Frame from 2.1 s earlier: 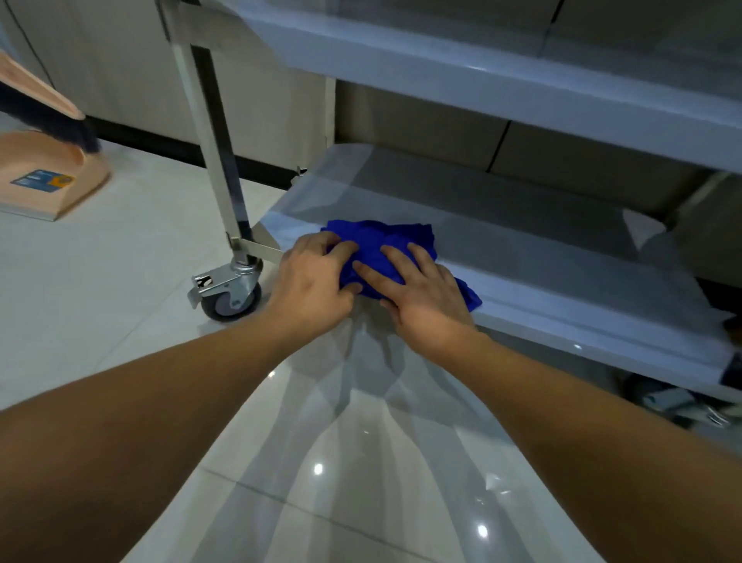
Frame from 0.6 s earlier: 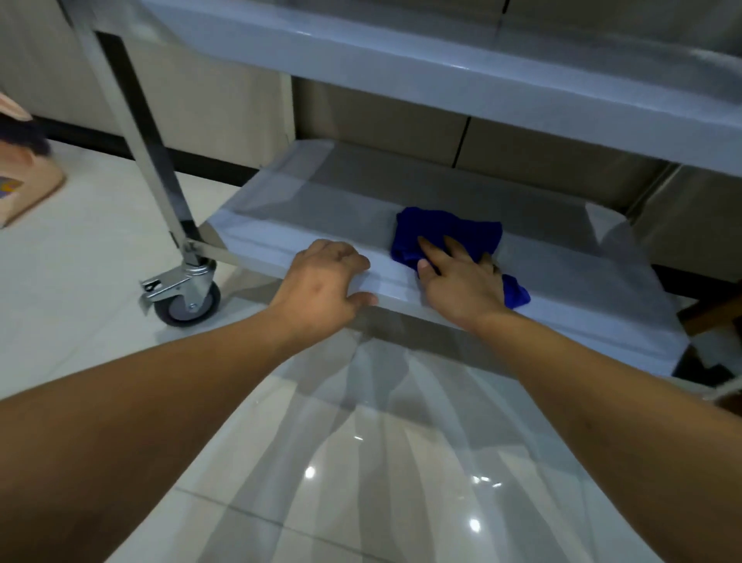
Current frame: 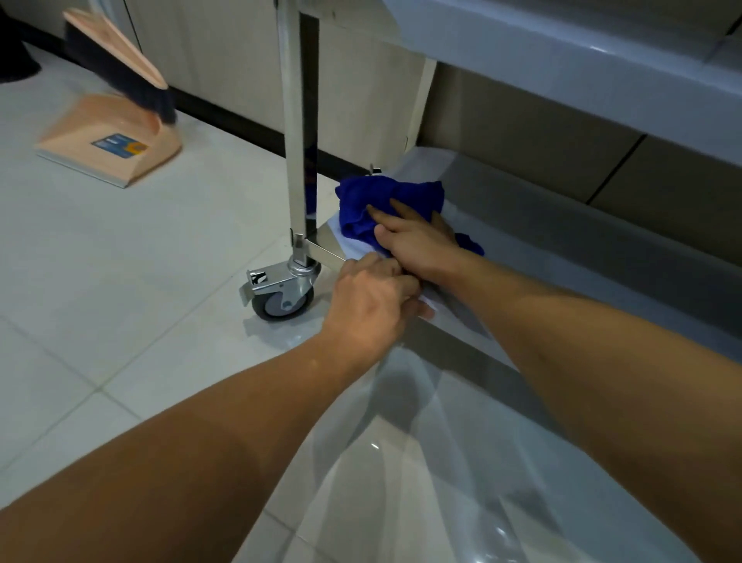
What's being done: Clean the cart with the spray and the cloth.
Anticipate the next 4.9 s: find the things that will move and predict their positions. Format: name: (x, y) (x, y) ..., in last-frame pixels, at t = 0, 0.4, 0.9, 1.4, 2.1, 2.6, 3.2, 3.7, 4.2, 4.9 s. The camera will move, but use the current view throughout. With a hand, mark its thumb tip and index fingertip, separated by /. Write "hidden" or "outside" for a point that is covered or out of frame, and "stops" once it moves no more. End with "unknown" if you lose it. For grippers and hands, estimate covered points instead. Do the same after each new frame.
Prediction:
blue cloth: (392, 211) (407, 194) (533, 234) outside (663, 254) (510, 195) (447, 213) (646, 438) hidden hidden
left hand: (425, 307)/(412, 306) (439, 311)/(429, 307) (528, 306)/(494, 300) (676, 356)/(629, 315) (665, 329)/(641, 334) (442, 257)/(419, 246) (423, 252)/(409, 248) (600, 398)/(571, 371) unknown
right hand: (378, 225)/(367, 207) (394, 202)/(395, 178) (525, 247)/(528, 221) (740, 321)/outside (639, 263)/(632, 243) (482, 205)/(487, 184) (443, 239)/(433, 214) (706, 496)/(659, 437) unknown

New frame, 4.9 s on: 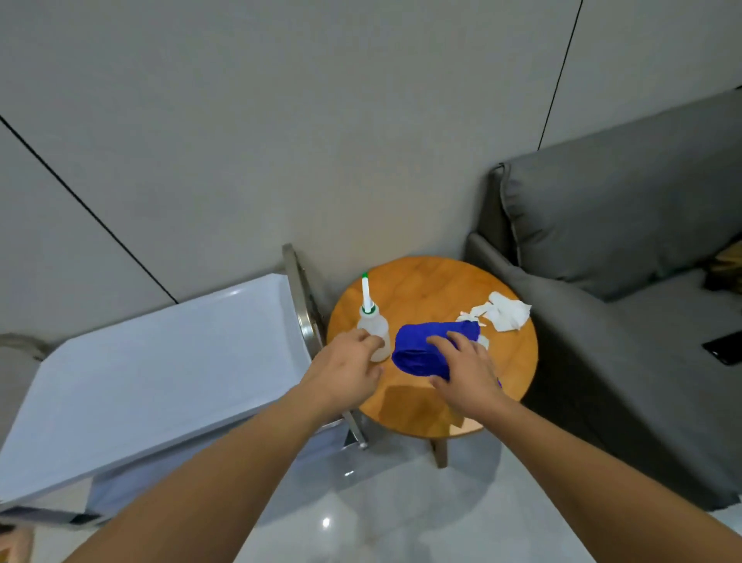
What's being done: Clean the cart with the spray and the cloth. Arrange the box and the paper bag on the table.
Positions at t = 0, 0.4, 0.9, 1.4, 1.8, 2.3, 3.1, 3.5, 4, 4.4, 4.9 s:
blue cloth: (432, 346) (459, 363) hidden hidden hidden hidden hidden hidden hidden hidden hidden
left hand: (382, 362)/(383, 338) (473, 320)/(477, 296) outside unknown
right hand: (431, 373)/(430, 338) (501, 362)/(517, 323) outside unknown

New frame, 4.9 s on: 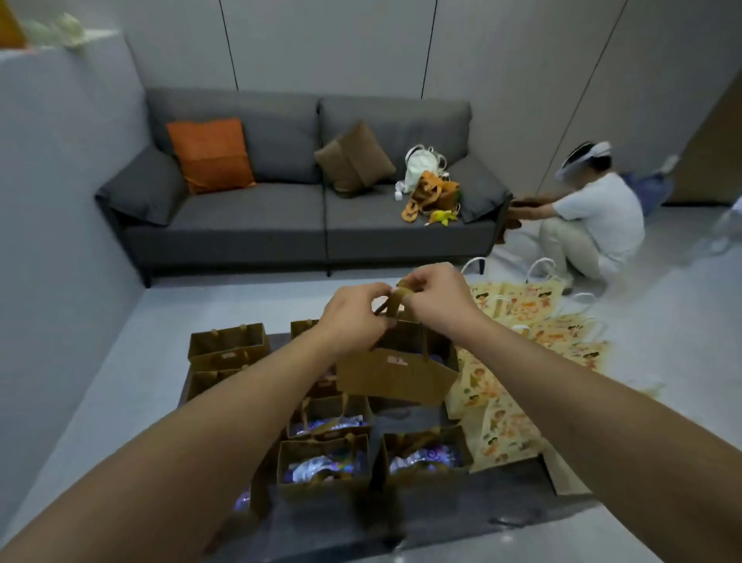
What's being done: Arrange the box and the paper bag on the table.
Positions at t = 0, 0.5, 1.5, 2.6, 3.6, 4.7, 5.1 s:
brown paper bag with water bottle: (398, 366) (272, 403) (424, 394) (410, 413) stops
brown paper bag with water bottle: (391, 327) (391, 327) (391, 327) (391, 327) (390, 329) (308, 288) (103, 401)
left hand: (394, 316)/(396, 285) (282, 313)/(275, 306) (368, 343)/(363, 331) (392, 352)/(386, 347) (368, 353)/(362, 344) (296, 238)/(300, 231) (111, 297)/(124, 289)
right hand: (397, 290)/(394, 293) (278, 289)/(280, 292) (431, 361)/(423, 361) (422, 361)/(417, 351) (394, 332)/(391, 334) (299, 220)/(296, 223) (161, 323)/(166, 330)

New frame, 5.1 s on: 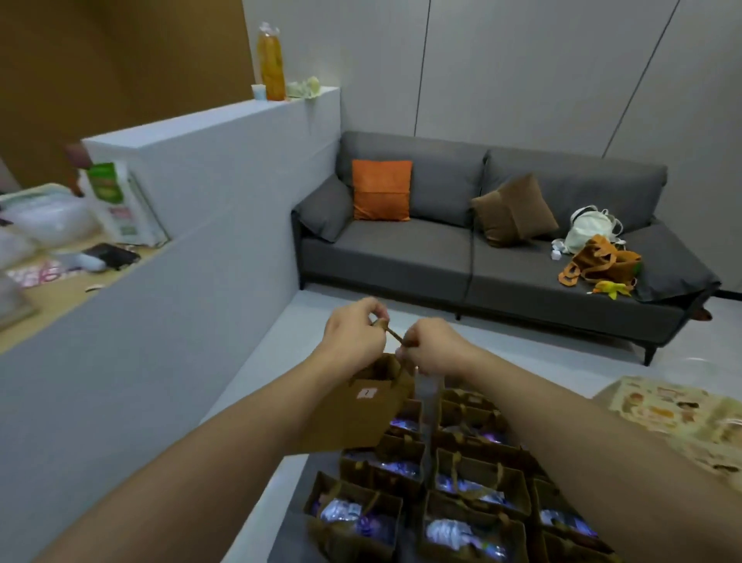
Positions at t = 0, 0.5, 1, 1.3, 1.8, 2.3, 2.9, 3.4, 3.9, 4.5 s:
brown paper bag with water bottle: (354, 409) (252, 422) (291, 408) (298, 405) (302, 400) (331, 349) (382, 371) (390, 375) stops
brown paper bag with water bottle: (381, 370) (381, 370) (381, 370) (386, 372) (384, 357) (397, 316) (435, 329) (430, 341) (359, 353) (244, 456)
left hand: (379, 320)/(390, 316) (256, 360)/(269, 356) (293, 375)/(292, 383) (301, 376)/(297, 385) (304, 363)/(301, 371) (335, 326)/(333, 332) (381, 337)/(384, 342) (406, 326)/(418, 307) (362, 305)/(367, 300) (247, 410)/(251, 410)
right hand: (397, 350)/(399, 357) (385, 351)/(386, 348) (399, 380)/(386, 360) (397, 378)/(391, 364) (371, 340)/(375, 355) (404, 280)/(407, 294) (449, 297)/(454, 312) (433, 301)/(438, 316) (364, 298)/(367, 293) (335, 520)/(340, 502)

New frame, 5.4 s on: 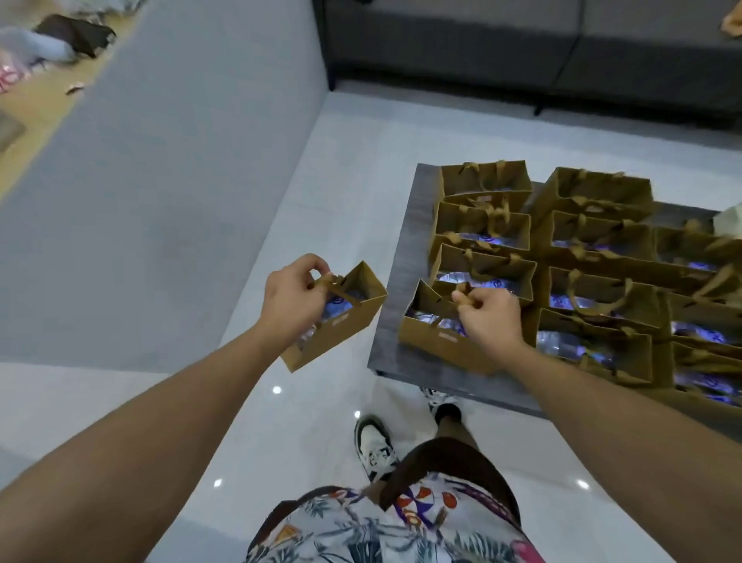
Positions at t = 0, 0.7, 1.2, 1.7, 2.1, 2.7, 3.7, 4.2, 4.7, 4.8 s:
brown paper bag with water bottle: (334, 315) (414, 321) (477, 325) (483, 348) stops
brown paper bag with water bottle: (452, 331) (571, 304) (634, 286) (694, 302) outside outside outside outside outside outside
brown paper bag with water bottle: (707, 377) (707, 377) (707, 377) (707, 377) (735, 385) outside outside outside outside outside
left hand: (328, 276)/(333, 276) (438, 277)/(449, 286) (500, 299)/(509, 307) (609, 286)/(611, 272) outside outside outside outside outside outside
right hand: (456, 293)/(466, 320) (628, 220)/(625, 260) outside/(734, 243) outside outside outside outside outside outside outside

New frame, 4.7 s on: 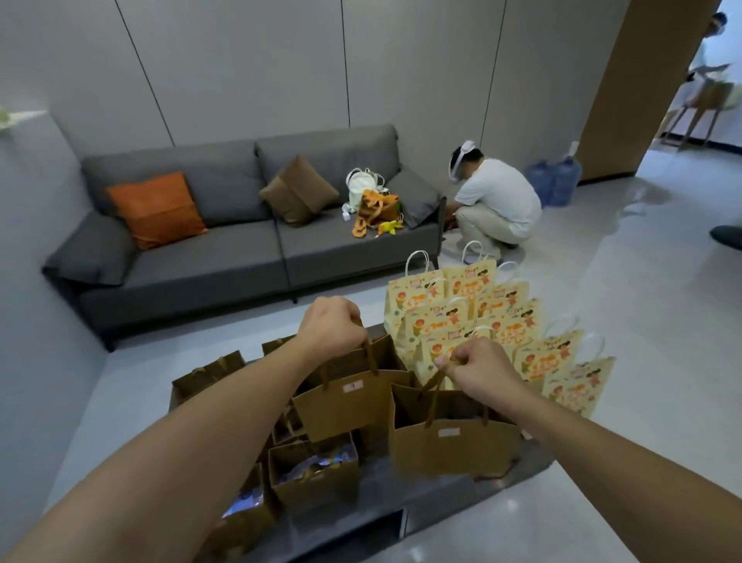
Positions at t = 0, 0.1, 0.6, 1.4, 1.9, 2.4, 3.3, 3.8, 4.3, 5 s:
brown paper bag with water bottle: (450, 433) (443, 437) (414, 436) (394, 437) stops
brown paper bag with water bottle: (351, 392) (335, 397) (287, 405) (247, 419) (233, 389) (244, 377) (207, 364) (230, 359) (294, 351) (308, 377)
brown paper bag with water bottle: (316, 411) (316, 411) (316, 411) (316, 411) (316, 411) (313, 407) (311, 377) (340, 355) (359, 325) (362, 328)
left hand: (361, 330)/(362, 334) (346, 337)/(347, 339) (281, 384)/(286, 387) (241, 401)/(243, 409) (224, 393)/(224, 400) (228, 398)/(229, 396) (203, 346)/(204, 350) (244, 334)/(248, 339) (298, 354)/(297, 357) (314, 386)/(313, 374)
right hand: (436, 359)/(459, 381) (424, 369)/(447, 387) (403, 403)/(409, 406) (351, 405)/(349, 400) (334, 409)/(306, 398) (324, 418)/(323, 424) (304, 350)/(304, 359) (338, 315)/(338, 324) (360, 295)/(368, 300) (358, 305)/(369, 309)

